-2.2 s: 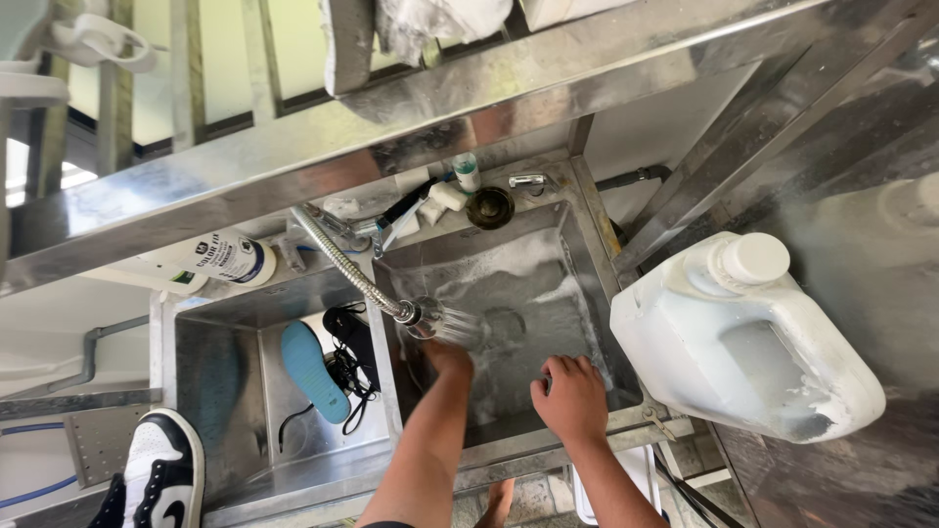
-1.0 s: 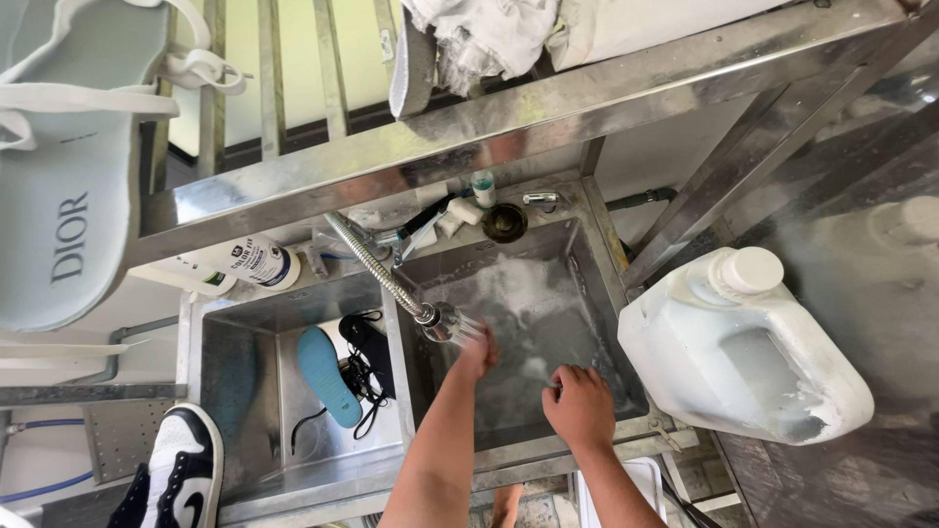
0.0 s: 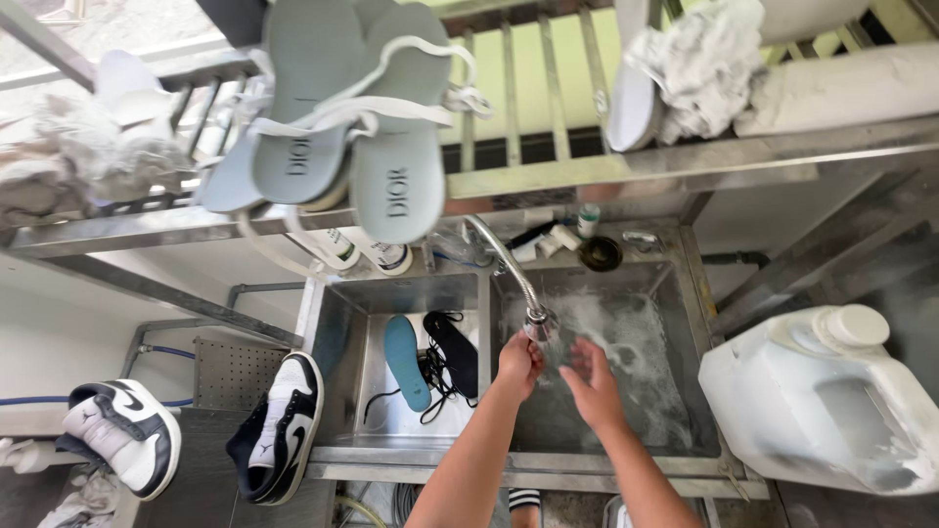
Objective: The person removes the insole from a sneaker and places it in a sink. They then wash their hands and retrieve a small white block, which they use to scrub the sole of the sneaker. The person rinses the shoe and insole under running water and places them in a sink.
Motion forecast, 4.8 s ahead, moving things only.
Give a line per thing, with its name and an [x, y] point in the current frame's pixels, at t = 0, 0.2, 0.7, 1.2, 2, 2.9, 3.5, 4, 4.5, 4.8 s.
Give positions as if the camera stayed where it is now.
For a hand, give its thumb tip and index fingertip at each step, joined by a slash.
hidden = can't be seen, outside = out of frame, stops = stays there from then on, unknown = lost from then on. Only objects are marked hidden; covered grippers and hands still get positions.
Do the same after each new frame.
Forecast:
left hand: [523, 327]/[533, 333] [517, 351]/[532, 354] [534, 342]/[550, 340] [553, 363]/[545, 344] [548, 356]/[564, 377] [537, 330]/[552, 340] [506, 374]/[512, 370] [551, 336]/[567, 347] [549, 344]/[561, 339] [549, 343]/[556, 344]
right hand: [563, 368]/[576, 342] [521, 339]/[541, 312] [505, 359]/[526, 331] [545, 346]/[549, 337] [544, 338]/[545, 333] [591, 371]/[576, 373] [519, 350]/[536, 347] [588, 356]/[583, 361] [573, 352]/[559, 356] [564, 347]/[539, 349]

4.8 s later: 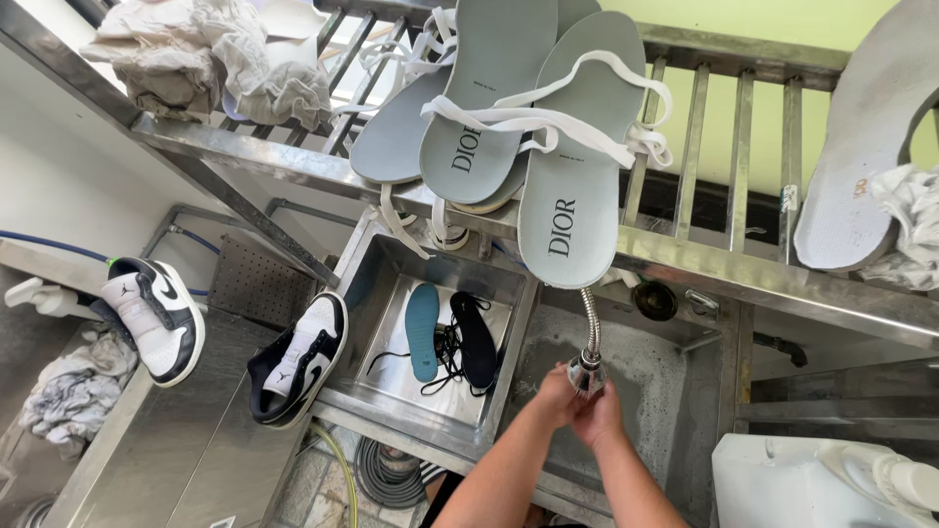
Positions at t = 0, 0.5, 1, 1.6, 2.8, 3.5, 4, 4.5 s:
left hand: [583, 362]/[590, 365] [579, 360]/[582, 359] [546, 372]/[551, 374] [593, 359]/[606, 362] [607, 393]/[640, 354] [545, 344]/[561, 319] [619, 314]/[595, 342] [629, 339]/[614, 332]
right hand: [600, 372]/[573, 365] [594, 357]/[573, 359] [569, 349]/[577, 355] [626, 397]/[612, 396] [596, 360]/[600, 359] [587, 361]/[574, 358] [607, 385]/[600, 378] [619, 373]/[602, 369]

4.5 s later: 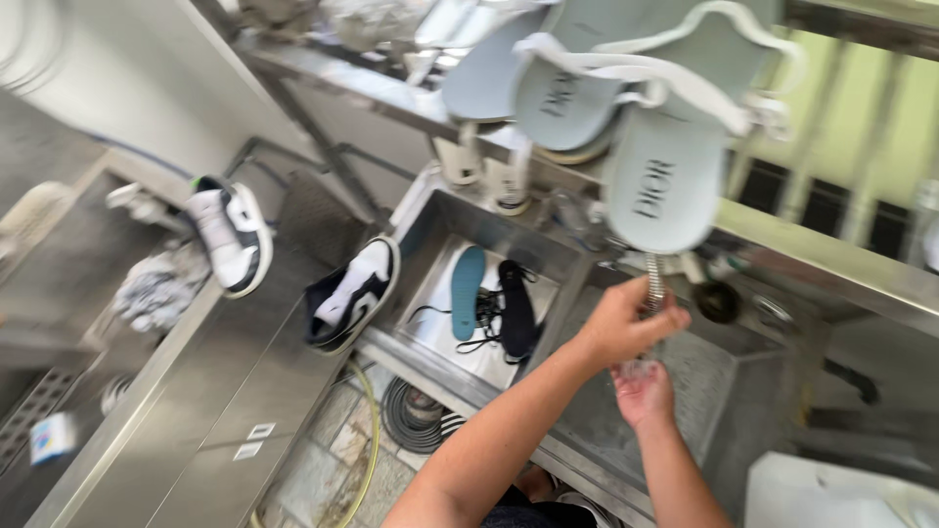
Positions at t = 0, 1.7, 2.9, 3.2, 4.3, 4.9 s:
blue and clear sponge packet: [53, 437] [53, 437] [52, 447] [57, 437] [61, 426] [75, 415]
left hand: [685, 315]/[668, 306] [58, 518]/[72, 512] [37, 446]/[43, 451] [23, 454]/[31, 459] outside outside
right hand: [653, 357]/[635, 350] [320, 376]/[321, 360] [146, 364]/[144, 359] [59, 396]/[57, 392] [45, 396]/[48, 403] [56, 381]/[56, 383]

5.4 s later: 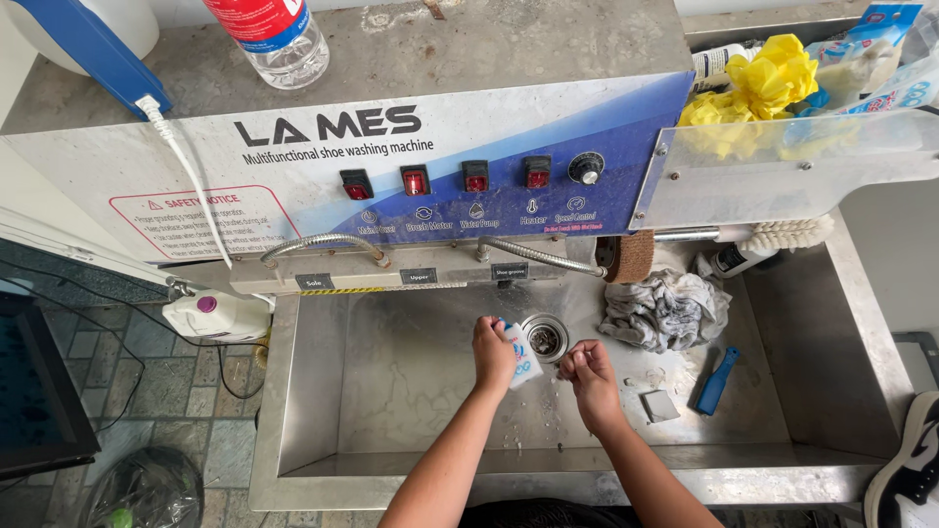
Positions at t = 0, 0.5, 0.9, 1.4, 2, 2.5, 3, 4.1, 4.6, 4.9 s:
blue and clear sponge packet: [519, 356] [538, 369] [550, 386] [532, 353] [556, 340] [573, 330] [573, 330] hidden hidden hidden
white sponge block: hidden hidden hidden [584, 351] [700, 399] [688, 412] [697, 406] outside outside outside
left hand: [499, 320]/[498, 320] [538, 332]/[533, 329] [552, 346]/[547, 344] [515, 323]/[513, 323] [689, 294]/[687, 261] [726, 233]/[712, 222] [719, 266]/[694, 274] outside outside outside
right hand: [578, 351]/[577, 352] [578, 371]/[574, 360] [565, 366]/[562, 364] [610, 362]/[611, 362] [715, 436]/[731, 403] [700, 441]/[720, 418] [714, 435]/[725, 401] outside outside outside

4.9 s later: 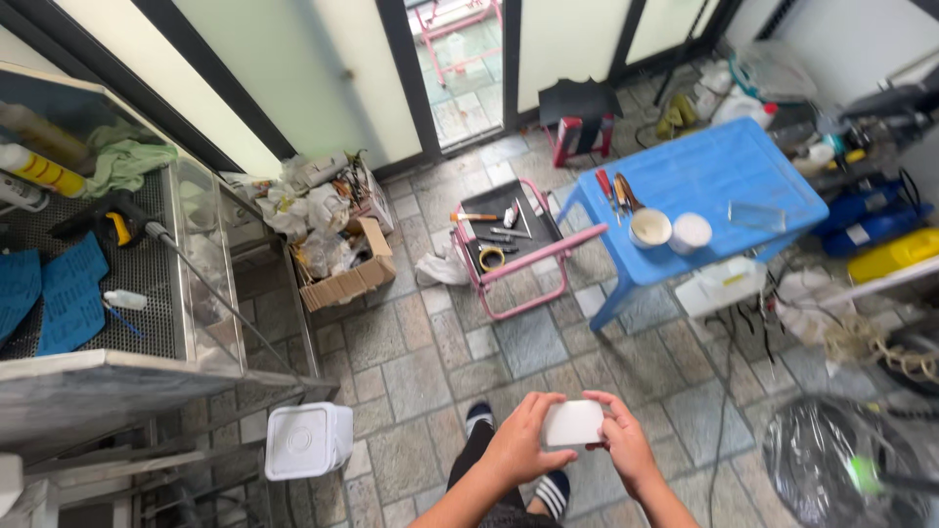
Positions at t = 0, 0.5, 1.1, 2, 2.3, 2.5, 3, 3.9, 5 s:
white sponge block: [572, 422] [541, 256] [533, 200] [524, 193] [531, 199] [549, 221] [698, 312] [669, 325] [730, 306]
red and black folding utility knife: [511, 214] [511, 214] [511, 214] [570, 244] [580, 243] [597, 246] [692, 317] [679, 407] [702, 334]
left hand: [572, 455]/[560, 396] [536, 257]/[529, 240] [526, 205]/[520, 193] [542, 163]/[535, 166] [561, 171]/[557, 172] [589, 195]/[587, 192] [749, 298]/[761, 287] [716, 340]/[717, 333] [723, 293]/[722, 285]
right hand: [602, 425]/[587, 394] [578, 259]/[569, 243] [584, 207]/[592, 213] [562, 177]/[557, 175] [576, 179]/[569, 184] [610, 194]/[595, 191] [774, 316]/[760, 300] [716, 381]/[714, 372] [717, 316]/[728, 325]

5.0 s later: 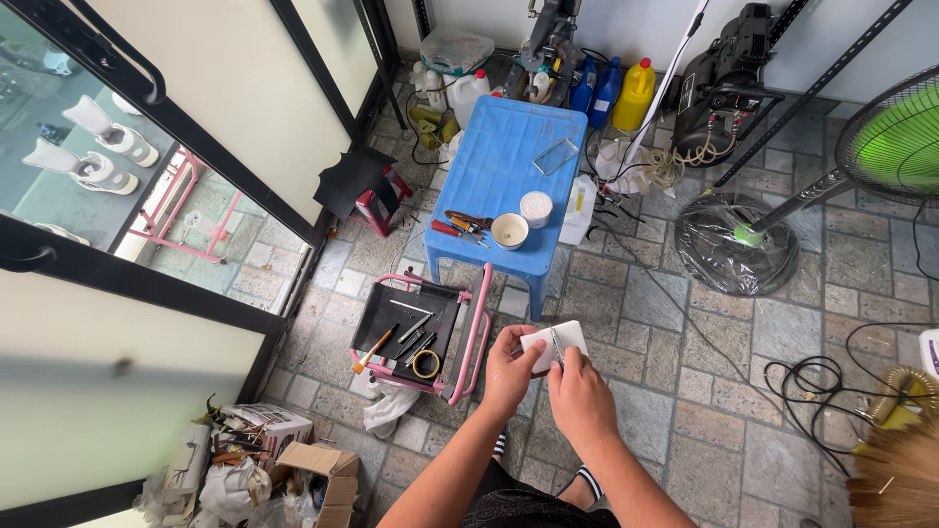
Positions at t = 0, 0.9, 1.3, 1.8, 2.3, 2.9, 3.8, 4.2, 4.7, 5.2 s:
white sponge block: [555, 346] [541, 349] [488, 365] [409, 369] [395, 348] [372, 359] [580, 312] outside outside outside
white sponge half: hidden hidden hidden hidden hidden hidden [613, 331] outside outside outside
red and black folding utility knife: [560, 356] [581, 361] [533, 396] [504, 361] [497, 311] [500, 281] [559, 260] [559, 260] hidden hidden
left hand: [541, 341]/[535, 332] [535, 340]/[523, 335] [498, 365]/[485, 355] [415, 363]/[406, 357] [400, 344]/[390, 339] [373, 352]/[368, 354] [599, 322]/[583, 304] outside outside outside
right hand: [552, 366]/[567, 365] [561, 353]/[571, 350] [517, 365]/[513, 366] [493, 338]/[486, 337] [475, 283]/[470, 287] [472, 258]/[486, 248] [614, 333]/[613, 317] outside outside outside

